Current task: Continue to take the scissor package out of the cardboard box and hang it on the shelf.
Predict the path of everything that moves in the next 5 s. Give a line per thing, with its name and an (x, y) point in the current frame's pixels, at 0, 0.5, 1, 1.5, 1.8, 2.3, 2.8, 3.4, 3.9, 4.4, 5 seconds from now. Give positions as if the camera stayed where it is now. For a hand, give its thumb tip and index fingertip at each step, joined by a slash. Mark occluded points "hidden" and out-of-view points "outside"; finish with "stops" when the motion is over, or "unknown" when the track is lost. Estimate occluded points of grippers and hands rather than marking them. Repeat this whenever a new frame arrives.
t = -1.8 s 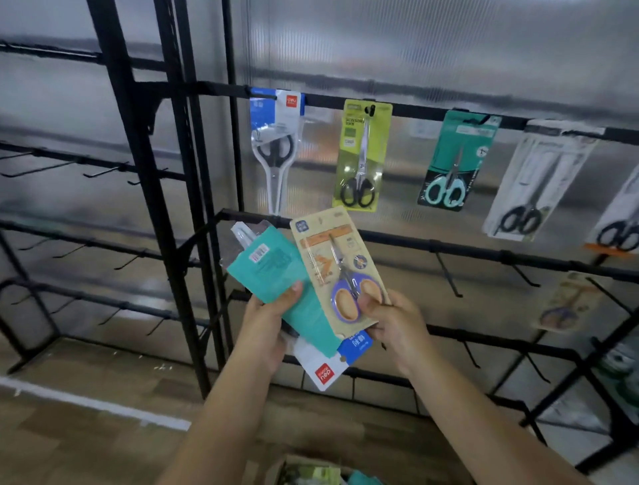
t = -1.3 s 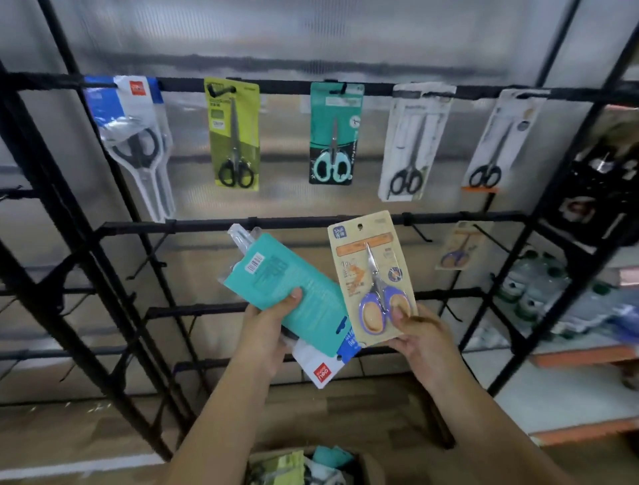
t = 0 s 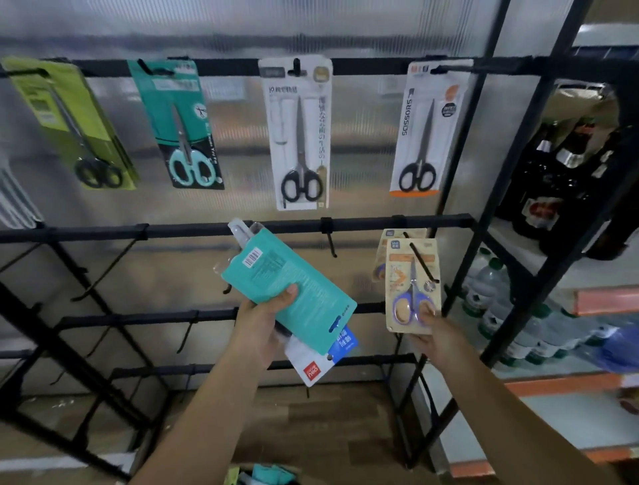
tan pack of purple-handled scissors: (412, 285) (403, 260) (403, 260) (403, 260) (403, 260) (403, 260) (403, 260) (403, 260) (403, 260) (403, 260) hidden
teal pack of mint-handled scissors: (290, 288) (292, 288) (326, 272) (283, 256) (220, 256) (132, 249) (173, 137) (188, 136) (163, 129) stops
blue and white Deli scissors pack: (312, 352) (281, 350) (278, 313) (227, 314) (176, 321) (56, 346) outside outside outside outside outside
left hand: (299, 292)/(287, 275) (301, 297)/(300, 279) (276, 276)/(286, 279) (201, 273)/(221, 277) (174, 294)/(189, 274) (55, 331)/(72, 295) outside outside outside outside outside
right hand: (417, 306)/(416, 308) (340, 262)/(326, 271) (356, 234)/(329, 257) (277, 253)/(285, 233) (218, 258)/(218, 218) (122, 249)/(120, 246) (162, 130)/(179, 79) (171, 139)/(186, 99) outside outside outside

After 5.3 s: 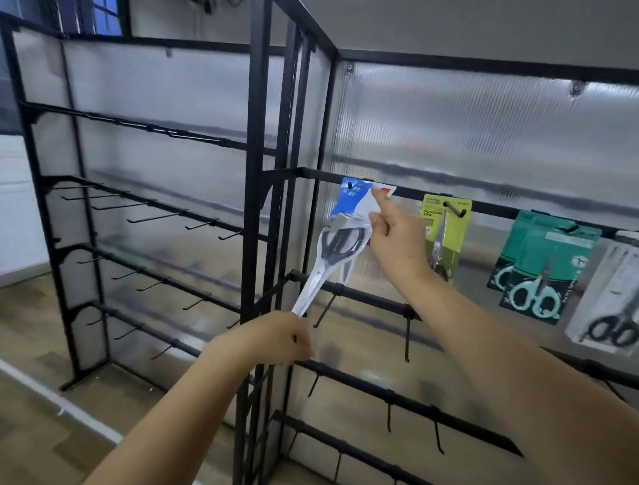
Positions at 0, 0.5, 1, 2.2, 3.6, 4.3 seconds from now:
blue and white Deli scissors pack: (341, 240) (328, 229) (350, 240) hidden hidden hidden
left hand: (312, 349)/(304, 359) (291, 346)/(289, 348) (294, 259)/(292, 263) outside outside outside
right hand: (376, 216)/(378, 187) (356, 203)/(361, 169) (367, 204)/(367, 181) outside outside outside

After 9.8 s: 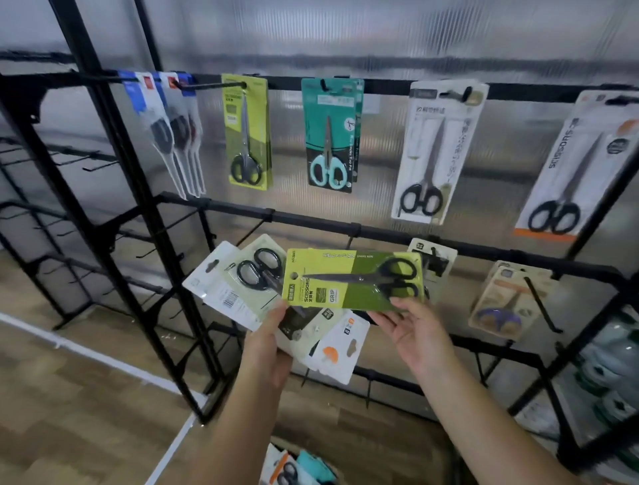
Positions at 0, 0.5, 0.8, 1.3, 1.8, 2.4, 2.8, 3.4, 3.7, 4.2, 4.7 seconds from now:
cream pack of small black scissors: (268, 283) (175, 242) (142, 220) (118, 218) (108, 224) (90, 226) (141, 256) (225, 272) (344, 302) (434, 322) (427, 298)
lime green scissors pack: (353, 280) (267, 262) (242, 246) (248, 162) (239, 154) (243, 132) stops
white pack of black scissors with gold label: (222, 285) (138, 246) (99, 216) (74, 202) (63, 209) (48, 218) (64, 231) (152, 258) (203, 248) (259, 250) (272, 262)
white and orange scissors pack: (334, 348) (242, 309) (194, 286) (162, 278) (149, 288) (136, 302) (123, 304) (198, 335) (241, 305) (300, 307) (319, 319)
left hand: (284, 303)/(294, 293) (206, 264)/(211, 259) (167, 240)/(169, 231) (128, 234)/(143, 222) (114, 240)/(137, 228) (98, 243)/(134, 234) (72, 237)/(136, 236) (182, 285)/(196, 271) (238, 290)/(247, 274) (299, 295)/(302, 281) (315, 300)/(315, 291)
right hand: (387, 300)/(391, 286) (279, 276)/(293, 251) (241, 265)/(244, 220) (190, 204)/(217, 172) (159, 201)/(213, 161) (111, 270)/(128, 259) (206, 265)/(198, 254) (223, 280)/(250, 264) (350, 300)/(404, 279) (442, 307)/(466, 280) (436, 285)/(451, 264)

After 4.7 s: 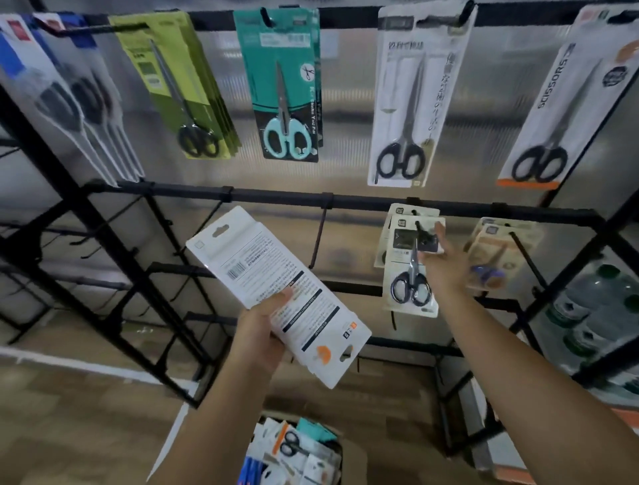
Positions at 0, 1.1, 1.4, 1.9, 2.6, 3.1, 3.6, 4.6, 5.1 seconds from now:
cream pack of small black scissors: (413, 266) (409, 240) stops
white pack of black scissors with gold label: (238, 255) (195, 249) (195, 243) (214, 262) (206, 256) (235, 241) (209, 217) (458, 170) (430, 117)
white and orange scissors pack: (303, 312) hidden hidden (51, 207) (25, 219) (116, 253) (108, 265) (265, 211) (220, 196)
left hand: (295, 294)/(294, 279) (161, 237)/(144, 192) (27, 252)/(85, 246) (115, 244)/(139, 222) (64, 242)/(100, 220) (148, 283)/(146, 254) (147, 285)/(141, 258) (268, 223)/(270, 204) (228, 206)/(229, 186)
right hand: (421, 252)/(435, 226) (219, 284)/(220, 244) (223, 286)/(223, 254) (255, 262)/(264, 244) (262, 244)/(259, 243) (255, 177)/(257, 132) (196, 168)/(250, 135) (468, 129)/(523, 18) (427, 116)/(463, 40)

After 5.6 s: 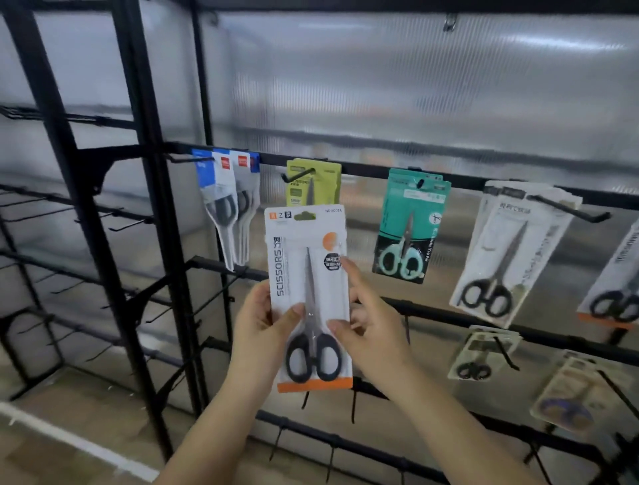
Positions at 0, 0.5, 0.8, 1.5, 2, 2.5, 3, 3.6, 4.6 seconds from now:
white and orange scissors pack: (310, 298) (378, 307) (600, 356) outside outside outside hidden hidden hidden
left hand: (299, 304)/(294, 283) (332, 309)/(329, 280) (431, 330)/(429, 294) (538, 365)/(534, 326) (543, 351)/(533, 320) (393, 432)/(389, 417) outside outside outside
right hand: (325, 315)/(339, 253) (399, 326)/(415, 271) (624, 391)/outside outside outside (480, 431)/(465, 410) outside outside outside

